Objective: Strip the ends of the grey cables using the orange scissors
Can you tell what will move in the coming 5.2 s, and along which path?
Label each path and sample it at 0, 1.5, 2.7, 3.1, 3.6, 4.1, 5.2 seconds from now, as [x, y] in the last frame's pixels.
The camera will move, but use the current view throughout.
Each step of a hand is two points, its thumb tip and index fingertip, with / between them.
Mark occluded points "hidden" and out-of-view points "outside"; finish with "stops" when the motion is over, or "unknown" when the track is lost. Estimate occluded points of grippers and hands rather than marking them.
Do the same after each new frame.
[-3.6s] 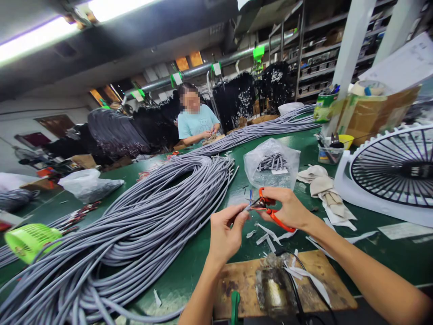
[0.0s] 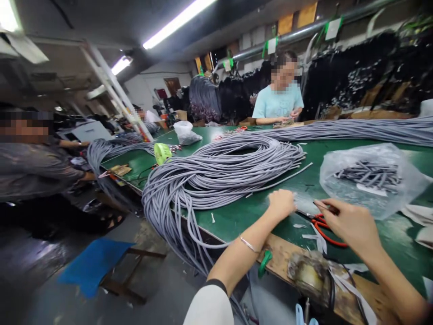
grey cable: [260, 221] [320, 198] [307, 196] [323, 198] [326, 202] [310, 195] [324, 198]
thin metal pick tool: [328, 208] [351, 194] [347, 197] [357, 212] [359, 210] [344, 203] [365, 202]
left hand: [305, 195]/[298, 198] [324, 201]/[326, 199] [313, 198]/[315, 198] [323, 199]/[325, 207] [327, 209]/[332, 206] [310, 192]/[313, 194] [329, 200]/[327, 210]
right hand: [320, 203]/[319, 204] [341, 200]/[333, 203] [333, 213]/[325, 218] [334, 205]/[329, 212] [335, 205]/[325, 214] [331, 212]/[325, 215] [344, 202]/[335, 206]

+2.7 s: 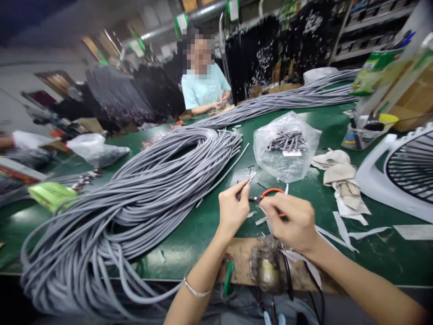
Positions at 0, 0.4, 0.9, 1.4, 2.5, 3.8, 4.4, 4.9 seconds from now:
grey cable: [244, 189] [254, 189] [257, 191] [244, 188] [254, 190] [259, 193] [260, 193] [255, 191]
thin metal pick tool: [265, 190] [276, 199] [278, 199] [267, 197] [280, 186] [282, 196] [292, 190] [275, 203]
left hand: [248, 189]/[251, 186] [253, 192]/[258, 196] [259, 199]/[264, 192] [243, 186]/[247, 185] [257, 193]/[260, 200] [262, 200]/[259, 200] [262, 196]/[261, 205] [258, 198]/[259, 195]
right hand: [263, 206]/[259, 212] [264, 193]/[263, 199] [263, 193]/[260, 204] [262, 205]/[259, 208] [269, 187]/[265, 191] [266, 194]/[265, 177] [272, 188]/[275, 177] [264, 199]/[264, 200]

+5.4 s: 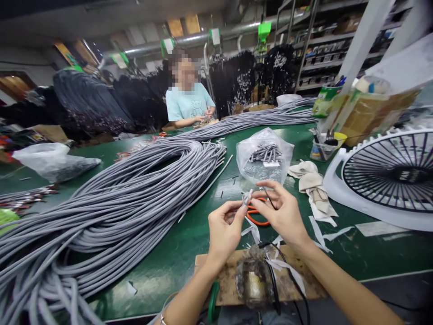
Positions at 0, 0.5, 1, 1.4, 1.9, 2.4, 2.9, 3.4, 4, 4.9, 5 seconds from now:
grey cable: [246, 200] [249, 206] [246, 223] [250, 220] [241, 203] [255, 217] [253, 216] [253, 217] [243, 205] [246, 208] [247, 211]
thin metal pick tool: [269, 199] [268, 199] [264, 195] [253, 201] [259, 206] [258, 199] [250, 197] [248, 197] [249, 198] [252, 194] [251, 195]
left hand: [248, 206]/[249, 205] [250, 207]/[254, 217] [253, 205]/[258, 213] [254, 208]/[253, 219] [243, 208]/[242, 194] [256, 218]/[262, 222] [252, 220]/[260, 219] [252, 221]/[258, 217] [244, 208]/[250, 201] [247, 209]/[253, 207] [249, 215]/[257, 212]
right hand: [255, 196]/[260, 185] [251, 201]/[251, 188] [254, 199]/[252, 200] [254, 213]/[253, 212] [249, 209]/[246, 210] [254, 203]/[256, 210] [251, 201]/[260, 216] [250, 200]/[259, 216] [246, 210]/[252, 229] [259, 207]/[252, 202] [259, 206]/[252, 207]

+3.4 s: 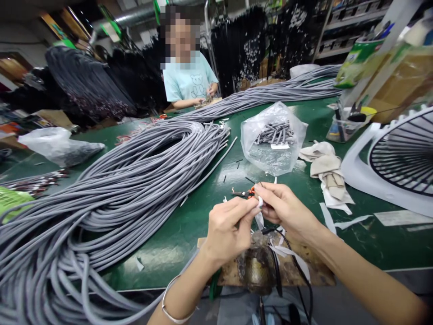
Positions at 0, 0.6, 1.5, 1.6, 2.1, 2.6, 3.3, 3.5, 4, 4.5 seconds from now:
orange-handled scissors: [251, 192] [251, 192] [251, 192] [251, 192] [251, 192] [251, 192] [251, 192] [251, 192] [262, 191] [272, 210]
grey cable: [258, 204] [246, 190] [250, 194] [252, 197] [239, 188] [247, 202] [256, 195] [256, 191] [232, 194] [234, 203]
thin metal pick tool: [253, 182] [254, 183] [258, 179] [258, 179] [273, 204] [254, 183] [260, 183] [293, 198] hidden hidden
left hand: [256, 209]/[264, 204] [247, 194]/[255, 186] [251, 196]/[257, 193] [254, 202]/[262, 198] [238, 193]/[242, 188] [241, 202]/[257, 193] [255, 213]/[272, 200] [243, 207]/[263, 199] [226, 206]/[236, 218] [232, 212]/[246, 223]
right hand: [255, 186]/[265, 203] [250, 196]/[256, 217] [265, 193]/[257, 187] [265, 192]/[257, 193] [257, 199]/[258, 208] [253, 204]/[256, 214] [261, 185]/[267, 200] [278, 194]/[282, 197] [261, 190]/[260, 193] [255, 213]/[268, 206]

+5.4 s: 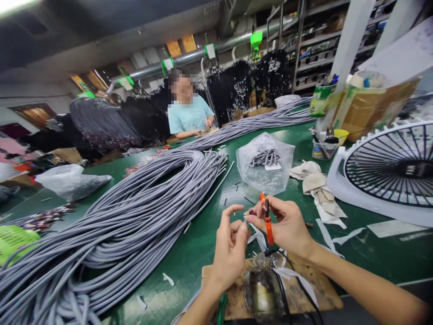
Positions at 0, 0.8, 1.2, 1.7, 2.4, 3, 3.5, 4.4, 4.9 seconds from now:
orange-handled scissors: [267, 217] [264, 204] [261, 230] [262, 230] [255, 226] stops
grey cable: [244, 223] [246, 223] [234, 223] [230, 217] outside hidden hidden hidden hidden
grey cable: [221, 183] [221, 183] [221, 183] [221, 183] [221, 183] [186, 232] outside [226, 197] [246, 224]
thin metal pick tool: [309, 225] [309, 225] [309, 225] [309, 225] [294, 222] [287, 221] [280, 213] [259, 206] [271, 206]
left hand: [247, 222]/[243, 210] [243, 226]/[244, 221] [234, 228]/[236, 235] [237, 218]/[233, 214] outside [179, 240]/[176, 240] outside [227, 205]/[230, 201] [248, 223]/[252, 222]
right hand: [248, 222]/[260, 220] [249, 215]/[258, 212] [249, 230]/[261, 229] [253, 223]/[265, 232] [262, 225]/[254, 223] [291, 223]/[290, 220] [282, 216]/[276, 214] [249, 208]/[243, 211] [246, 212]/[249, 213]

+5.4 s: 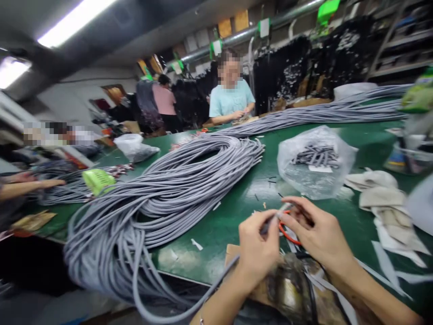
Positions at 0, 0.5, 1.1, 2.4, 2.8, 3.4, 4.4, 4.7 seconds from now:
grey cable: [276, 215] [266, 218] [271, 221] hidden hidden [292, 210] [270, 224] [274, 228]
thin metal pick tool: [295, 208] [290, 204] [284, 203] hidden hidden hidden [280, 200] [281, 199]
right hand: [284, 214]/[282, 207] [283, 216]/[280, 223] [280, 224]/[276, 222] unknown

